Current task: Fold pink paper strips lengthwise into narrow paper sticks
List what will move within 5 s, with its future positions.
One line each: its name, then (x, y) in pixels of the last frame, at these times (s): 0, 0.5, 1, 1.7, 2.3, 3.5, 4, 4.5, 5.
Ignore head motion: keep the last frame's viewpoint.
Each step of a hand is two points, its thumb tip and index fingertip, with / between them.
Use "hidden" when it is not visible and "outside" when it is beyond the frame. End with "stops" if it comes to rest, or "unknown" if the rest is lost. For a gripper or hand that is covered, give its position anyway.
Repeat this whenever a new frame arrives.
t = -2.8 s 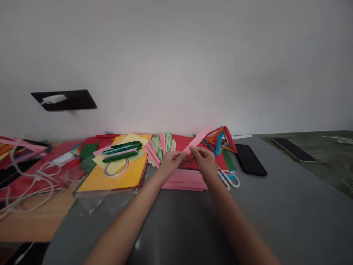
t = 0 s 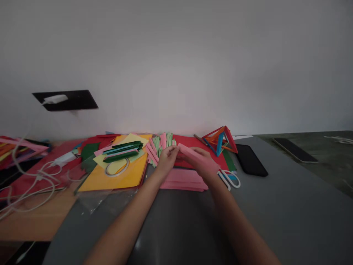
pink paper strip: (197, 157) (187, 170) (191, 169) (187, 167) (187, 172) (186, 169) (188, 172) (186, 174) (184, 174)
left hand: (180, 147)/(183, 152) (183, 150)/(183, 155) (184, 151)/(184, 156) stops

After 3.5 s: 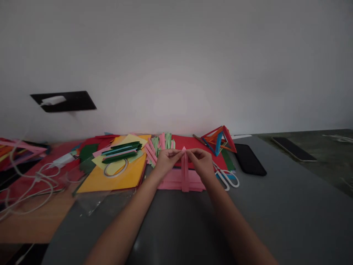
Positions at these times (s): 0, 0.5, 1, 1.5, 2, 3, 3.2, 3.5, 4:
pink paper strip: (185, 169) (186, 173) (184, 175) (183, 175) (181, 174) (182, 176) (180, 175) (177, 174) (179, 171)

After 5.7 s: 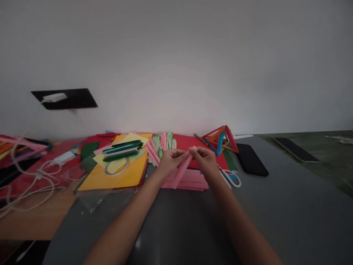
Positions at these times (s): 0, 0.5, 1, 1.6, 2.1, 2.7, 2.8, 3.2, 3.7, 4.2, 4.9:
pink paper strip: (183, 169) (185, 163) (199, 152) (195, 147) (195, 146) (194, 146) (194, 146) (194, 148) (195, 148) (199, 146) (193, 142)
left hand: (189, 154)/(191, 154) (190, 156)/(192, 156) (187, 154)/(188, 155) (184, 151)/(185, 149) (183, 150)/(183, 148) (189, 154)/(187, 149) (188, 154)/(187, 149) (187, 154)/(186, 150) (186, 152)/(185, 148) (185, 151)/(185, 147) (185, 152)/(182, 148)
right hand: (192, 149)/(191, 154) (197, 146)/(195, 150) (220, 142)/(217, 141) (187, 156)/(184, 154) (186, 154)/(185, 153) (190, 150)/(191, 152) (189, 150)/(191, 152) (189, 150)/(191, 155) (190, 151)/(196, 161) (188, 151)/(191, 159) (194, 148)/(194, 151)

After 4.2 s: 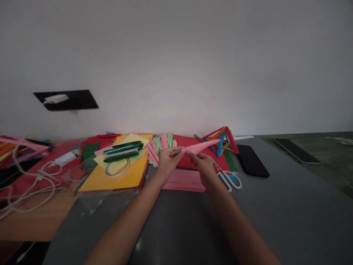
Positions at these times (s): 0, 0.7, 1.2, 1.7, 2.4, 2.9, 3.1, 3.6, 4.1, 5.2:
pink paper strip: (199, 146) (194, 143) (198, 143) (195, 143) (197, 143) (197, 141) (203, 142) (203, 141) stops
left hand: (186, 152)/(185, 148) (185, 153)/(183, 149) (186, 154)/(184, 150) (186, 154)/(184, 150) (183, 150)/(183, 149) (186, 152)/(185, 150) (188, 154)/(189, 151) (188, 154)/(189, 153) (187, 154)/(188, 156) (188, 156)/(189, 156)
right hand: (189, 152)/(191, 160) (194, 149)/(194, 152) (188, 154)/(188, 153) (187, 154)/(186, 154) (186, 156)/(183, 154) (189, 152)/(190, 155) (191, 151)/(192, 158) (191, 150)/(193, 161) (191, 150)/(194, 163) (190, 150)/(191, 161)

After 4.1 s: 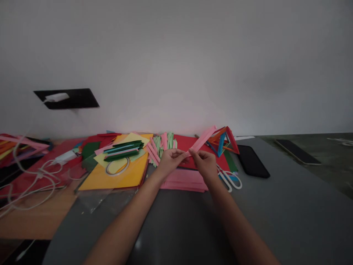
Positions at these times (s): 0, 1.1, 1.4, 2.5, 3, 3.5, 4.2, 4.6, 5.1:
pink paper strip: (202, 140) (203, 139) (204, 141) (205, 145) (182, 162) (190, 169) (187, 173) stops
left hand: (188, 154)/(189, 155) (189, 156)/(189, 156) (189, 155)/(190, 157) (191, 155)/(190, 161) (177, 146)/(176, 151) (185, 151)/(185, 153) (187, 153)/(188, 154) (186, 153)/(185, 152) (184, 150)/(185, 151)
right hand: (192, 150)/(195, 162) (191, 150)/(191, 161) (191, 150)/(191, 160) (191, 151)/(193, 161) (183, 165)/(181, 157) (185, 155)/(185, 150) (188, 153)/(190, 155) (188, 154)/(186, 155) (186, 155)/(183, 152)

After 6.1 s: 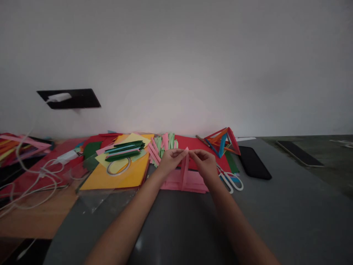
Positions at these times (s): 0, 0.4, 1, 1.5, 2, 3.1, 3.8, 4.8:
pink paper strip: (184, 169) (185, 171) (181, 175) (177, 170) (181, 172) (187, 174) (184, 174) (185, 156)

